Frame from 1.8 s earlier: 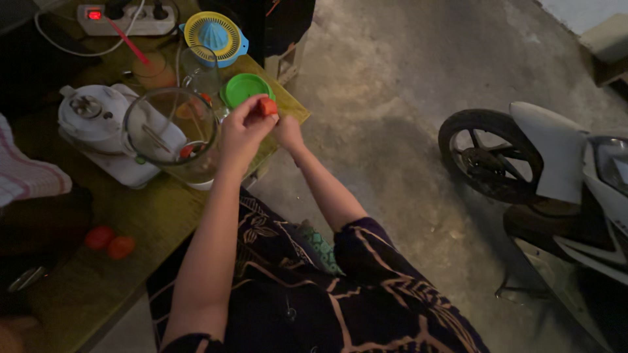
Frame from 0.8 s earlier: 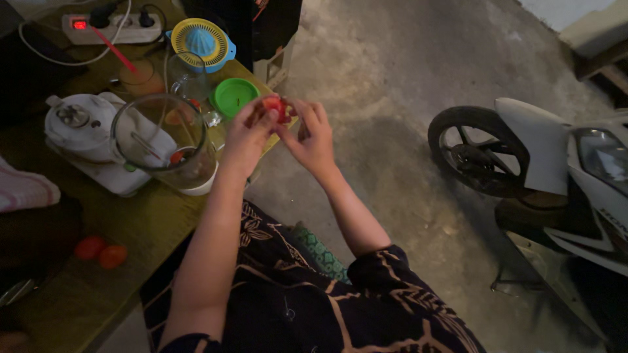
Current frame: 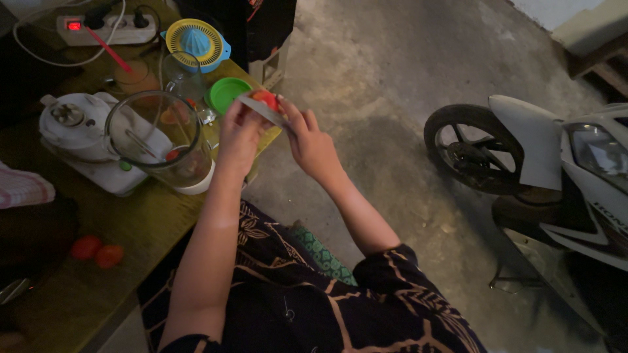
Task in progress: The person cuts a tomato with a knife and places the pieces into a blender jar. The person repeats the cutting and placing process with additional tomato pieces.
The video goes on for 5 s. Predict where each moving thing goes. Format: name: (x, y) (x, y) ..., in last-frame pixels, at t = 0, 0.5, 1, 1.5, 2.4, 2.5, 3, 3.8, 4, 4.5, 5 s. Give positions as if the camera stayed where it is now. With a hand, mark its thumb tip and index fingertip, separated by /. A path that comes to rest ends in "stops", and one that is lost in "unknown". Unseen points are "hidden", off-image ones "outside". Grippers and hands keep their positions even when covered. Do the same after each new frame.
red tomato: (265, 100) (266, 99) (267, 98) (266, 97) (261, 98) (263, 99) (268, 103) (269, 109) (272, 122) (271, 104) (276, 112)
steel kitchen knife: (276, 118) (275, 117) (275, 115) (271, 113) (265, 112) (264, 111) (265, 108) (266, 96) (266, 96) (267, 105) (265, 103)
left hand: (260, 106)/(262, 91) (259, 105)/(262, 89) (260, 103)/(261, 87) (260, 102)/(263, 87) (256, 102)/(261, 91) (258, 104)/(262, 92) (262, 105)/(266, 96) (270, 112)/(265, 95) (269, 105)/(277, 101) (265, 102)/(272, 95) (272, 113)/(275, 103)
right hand: (288, 131)/(285, 99) (290, 131)/(284, 96) (295, 132)/(285, 95) (297, 128)/(282, 94) (289, 124)/(274, 92) (290, 124)/(275, 92) (287, 122)/(279, 93) (285, 115)/(282, 94) (280, 116)/(282, 94) (287, 121)/(277, 92) (284, 121)/(278, 95)

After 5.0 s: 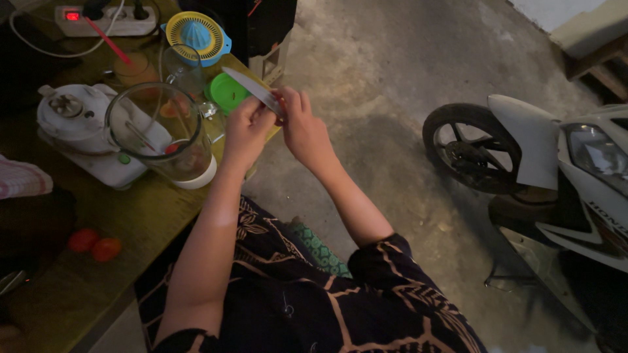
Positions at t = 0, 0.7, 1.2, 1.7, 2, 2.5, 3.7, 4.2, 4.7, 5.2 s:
left hand: (274, 109)/(277, 99) (271, 111)/(277, 100) (273, 108)/(272, 91) (272, 100)/(277, 91) (266, 99)/(275, 89) (276, 108)/(271, 81) (276, 109)/(273, 101) (271, 107)/(273, 99) (272, 104)/(280, 91) (270, 107)/(280, 99)

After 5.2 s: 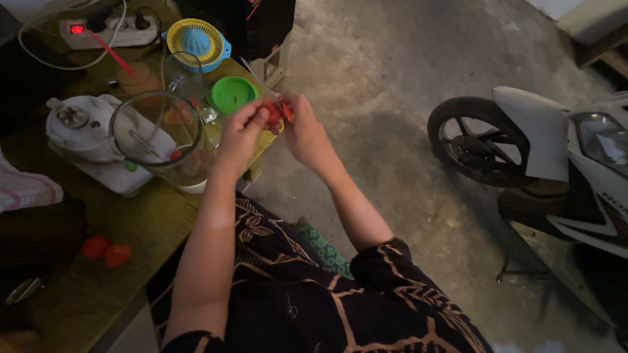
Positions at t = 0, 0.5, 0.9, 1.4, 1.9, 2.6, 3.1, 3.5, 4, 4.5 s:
red tomato: (272, 113) (273, 112) (271, 113) (260, 112) (245, 103) (251, 104) (264, 109) (277, 105) (278, 98) (276, 96)
steel kitchen knife: (272, 95) (309, 90) (314, 89) (309, 91) (291, 164) (291, 165) (303, 161) (298, 144) (288, 112) (287, 112)
left hand: (266, 109)/(276, 100) (267, 111)/(276, 103) (265, 113)/(274, 104) (251, 110)/(262, 102) (239, 105)/(241, 91) (244, 105)/(247, 94) (258, 110)/(264, 95) (277, 106)/(272, 95) (278, 106)/(272, 93) (275, 103)/(274, 88)
right hand: (285, 117)/(283, 96) (289, 105)/(293, 95) (287, 101)/(291, 98) (294, 103)/(291, 105) (265, 127)/(268, 117) (267, 122)/(272, 116) (286, 117)/(291, 108) (311, 119)/(310, 93) (305, 129)/(297, 95) (304, 127)/(295, 92)

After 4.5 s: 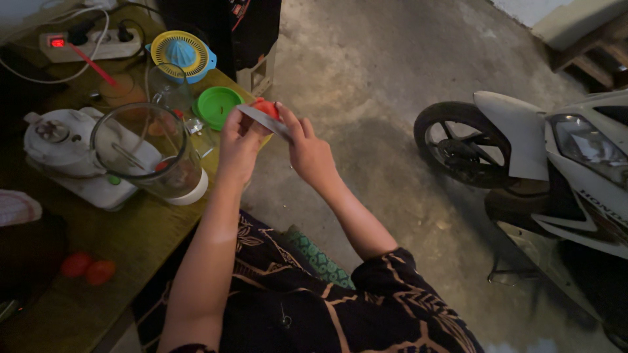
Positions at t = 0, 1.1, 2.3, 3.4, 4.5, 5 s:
red tomato: (264, 110) (264, 111) (263, 116) (261, 106) (241, 118) (235, 122)
steel kitchen knife: (275, 126) (266, 121) (261, 115) (261, 115) (262, 104) (274, 142)
left hand: (263, 118)/(261, 103) (261, 116)/(264, 107) (258, 117)/(265, 107) (258, 112)/(261, 99) (238, 118)/(244, 108) (233, 121)/(237, 111)
right hand: (293, 140)/(282, 106) (286, 134)/(278, 109) (279, 130)/(277, 106) (287, 134)/(275, 102) (261, 119)/(259, 117) (245, 138)/(247, 122)

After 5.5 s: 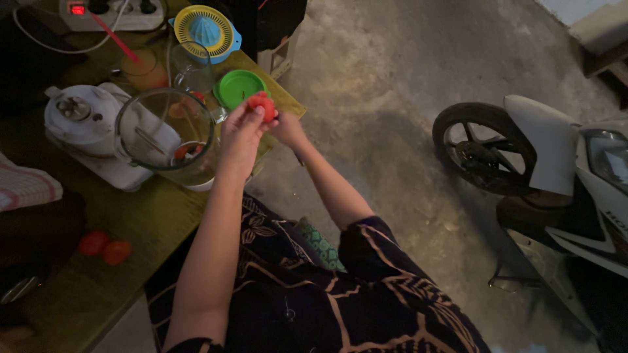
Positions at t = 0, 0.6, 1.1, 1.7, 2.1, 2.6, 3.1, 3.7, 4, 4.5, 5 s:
red tomato: (261, 108) (278, 101) (286, 99) (288, 99) (287, 101) (288, 101) (290, 103) (296, 110) (296, 113) (298, 126) (291, 115)
steel kitchen knife: (299, 160) (299, 143) (299, 118) (297, 116) (297, 117) (297, 117) (298, 118) (296, 114) (294, 113) (294, 110) (293, 108)
left hand: (259, 109)/(263, 96) (276, 105)/(277, 89) (280, 105)/(275, 90) (279, 102)/(286, 89) (284, 103)/(287, 91) (286, 105)/(288, 87) (287, 108)/(290, 89) (295, 115)/(298, 97) (297, 119)/(301, 101) (290, 112)/(299, 108) (277, 107)/(286, 101)
right hand: (267, 125)/(269, 118) (306, 117)/(309, 96) (310, 132)/(310, 102) (311, 131)/(308, 98) (315, 134)/(306, 101) (312, 133)/(307, 99) (313, 133)/(306, 99) (317, 130)/(312, 105) (315, 131)/(312, 107) (309, 130)/(313, 109) (308, 130)/(309, 105)

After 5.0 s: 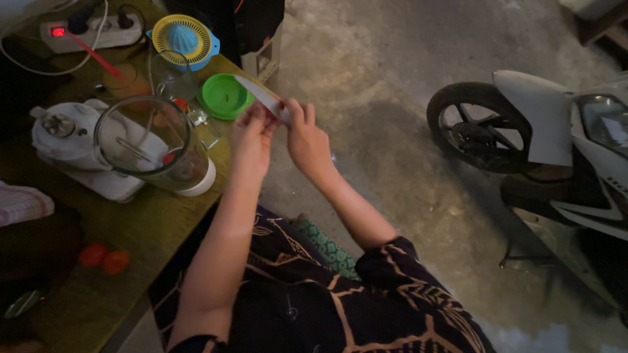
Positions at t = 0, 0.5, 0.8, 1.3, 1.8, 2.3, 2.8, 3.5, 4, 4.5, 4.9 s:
red tomato: (274, 113) (268, 103) (269, 103) (272, 105) (269, 104) (276, 111) (279, 120) (274, 101) (276, 102) (281, 107) (273, 100)
left hand: (258, 106)/(267, 99) (261, 106)/(268, 100) (260, 106)/(268, 99) (264, 107)/(273, 103) (261, 105)/(269, 102) (268, 108)/(278, 104) (271, 109)/(282, 104) (268, 101)/(275, 91) (271, 105)/(280, 95) (276, 110)/(282, 98) (272, 107)/(274, 96)

